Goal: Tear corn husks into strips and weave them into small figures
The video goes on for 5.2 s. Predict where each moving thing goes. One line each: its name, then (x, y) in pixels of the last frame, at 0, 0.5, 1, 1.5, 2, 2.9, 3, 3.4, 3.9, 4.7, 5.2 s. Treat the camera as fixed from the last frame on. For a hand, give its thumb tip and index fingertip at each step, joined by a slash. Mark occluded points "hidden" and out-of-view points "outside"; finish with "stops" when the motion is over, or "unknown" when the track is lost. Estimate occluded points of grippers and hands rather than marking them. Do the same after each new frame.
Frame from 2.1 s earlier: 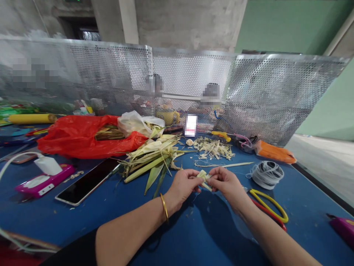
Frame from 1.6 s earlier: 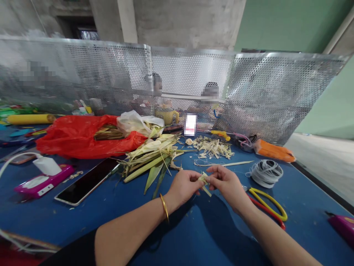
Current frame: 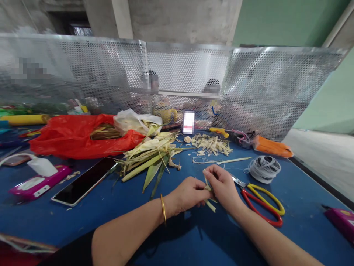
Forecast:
woven corn husk cross: (208, 191) (200, 181) (195, 174) (195, 171) (199, 170) (198, 171) (199, 170) (200, 181) (200, 185) (204, 195) (197, 165)
left hand: (212, 195)/(207, 203) (208, 184)/(205, 189) (202, 173)/(202, 175) (204, 175)/(202, 178) (205, 169)/(200, 175) (207, 171)/(201, 177) (207, 171)/(200, 177) (209, 172)/(204, 185) (208, 181)/(205, 187) (213, 190)/(207, 201) (204, 170)/(202, 166)
right hand: (204, 170)/(208, 178) (204, 173)/(207, 181) (201, 182)/(196, 181) (196, 188)/(192, 186) (203, 183)/(196, 179) (204, 175)/(208, 185) (204, 174)/(209, 185) (203, 170)/(206, 177) (207, 167)/(213, 178) (202, 173)/(207, 180) (196, 177)/(199, 188)

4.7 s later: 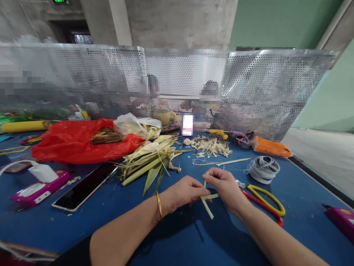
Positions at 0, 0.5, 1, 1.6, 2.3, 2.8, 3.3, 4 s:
woven corn husk cross: (204, 197) (197, 167) (196, 169) (198, 173) (198, 184) (203, 199) (202, 187) (196, 169)
left hand: (213, 192)/(207, 203) (204, 172)/(201, 168) (203, 170)/(200, 171) (205, 174)/(200, 178) (208, 179)/(199, 189) (214, 193)/(201, 203) (210, 184)/(205, 191) (205, 173)/(196, 167)
right hand: (201, 175)/(207, 182) (195, 179)/(198, 191) (196, 183)/(198, 196) (201, 182)/(207, 194) (205, 170)/(203, 171) (202, 174)/(206, 183) (204, 170)/(207, 179) (198, 181)/(201, 194)

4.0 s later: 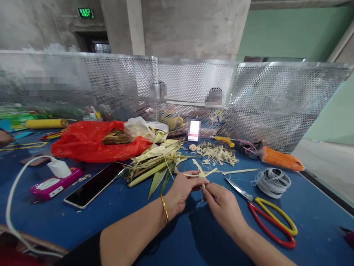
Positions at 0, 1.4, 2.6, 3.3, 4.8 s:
woven corn husk cross: (202, 176) (201, 182) (203, 180) (206, 182) (209, 198)
left hand: (211, 181)/(202, 174) (206, 182)/(205, 181) (207, 179)/(207, 178) (215, 182)/(210, 186) (221, 198)/(213, 206)
right hand: (203, 188)/(206, 202) (204, 190)/(211, 204) (208, 184)/(204, 177) (215, 180)/(214, 185) (208, 187)/(208, 189)

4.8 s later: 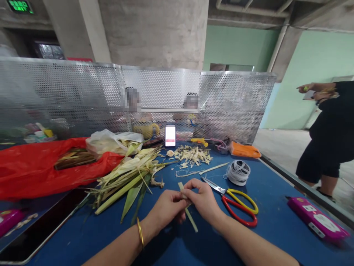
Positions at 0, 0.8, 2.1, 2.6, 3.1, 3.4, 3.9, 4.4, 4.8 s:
woven corn husk cross: (185, 202) (181, 198) (175, 183) (175, 183) (177, 176) (176, 181) (175, 184) (175, 187) (175, 190)
left hand: (194, 199)/(189, 209) (190, 191)/(187, 200) (186, 188)/(184, 183) (185, 187)/(181, 182) (176, 177)/(181, 173) (179, 182)/(177, 180) (183, 184)/(181, 184) (183, 185)/(182, 185) (182, 187)/(183, 190)
right hand: (183, 191)/(184, 193) (184, 184)/(188, 192) (175, 195)/(177, 203) (174, 197)/(179, 205) (184, 188)/(186, 194) (184, 188)/(187, 197) (178, 197)/(182, 209) (185, 186)/(184, 190) (185, 188)/(183, 193)

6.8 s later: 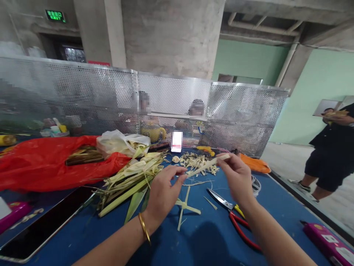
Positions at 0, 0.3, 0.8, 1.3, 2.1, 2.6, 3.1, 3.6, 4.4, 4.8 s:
long pale corn husk piece: (209, 164) (195, 180) (187, 202) (188, 202) (186, 199) (185, 203) (185, 200) (184, 197) (180, 192) (180, 196)
red and yellow handled scissors: (235, 213) (235, 213) (235, 213) (235, 213) (235, 213) (235, 213) (235, 213) (234, 212) (215, 205) (212, 206)
left hand: (186, 174)/(188, 171) (197, 184)/(196, 188) (197, 185)/(198, 191) (197, 189)/(194, 193) (193, 185)/(189, 189) (197, 191)/(191, 192) (194, 188)/(192, 193) (193, 187)/(191, 191) (187, 181)/(188, 185) (190, 185)/(189, 189)
right hand: (220, 159)/(217, 158) (199, 172)/(198, 171) (196, 178)/(197, 184) (194, 178)/(199, 186) (192, 183)/(193, 183) (193, 181)/(193, 185) (196, 177)/(195, 184) (252, 224)/(232, 202) (214, 216)/(206, 198) (208, 214)/(202, 200)

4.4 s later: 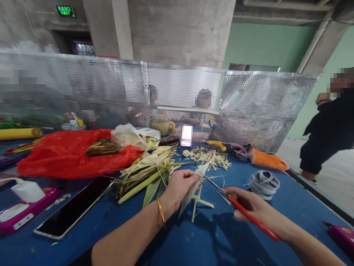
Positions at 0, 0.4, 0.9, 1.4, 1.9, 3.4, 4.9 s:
long pale corn husk piece: (194, 186) (194, 190) (194, 191) (196, 190) (198, 183) (203, 194) (200, 169)
red and yellow handled scissors: (235, 202) (231, 203) (237, 196) (248, 207) stops
left hand: (201, 176)/(202, 180) (204, 179)/(203, 183) (201, 175)/(202, 175) (201, 173)/(202, 173) (201, 175)/(200, 176) (212, 190)/(211, 196) (206, 179)/(205, 182)
right hand: (230, 212)/(221, 194) (224, 209)/(216, 195) (237, 196)/(235, 187) (192, 190)/(192, 187) (198, 188)/(203, 194) (211, 177)/(210, 181) (209, 188)/(209, 188)

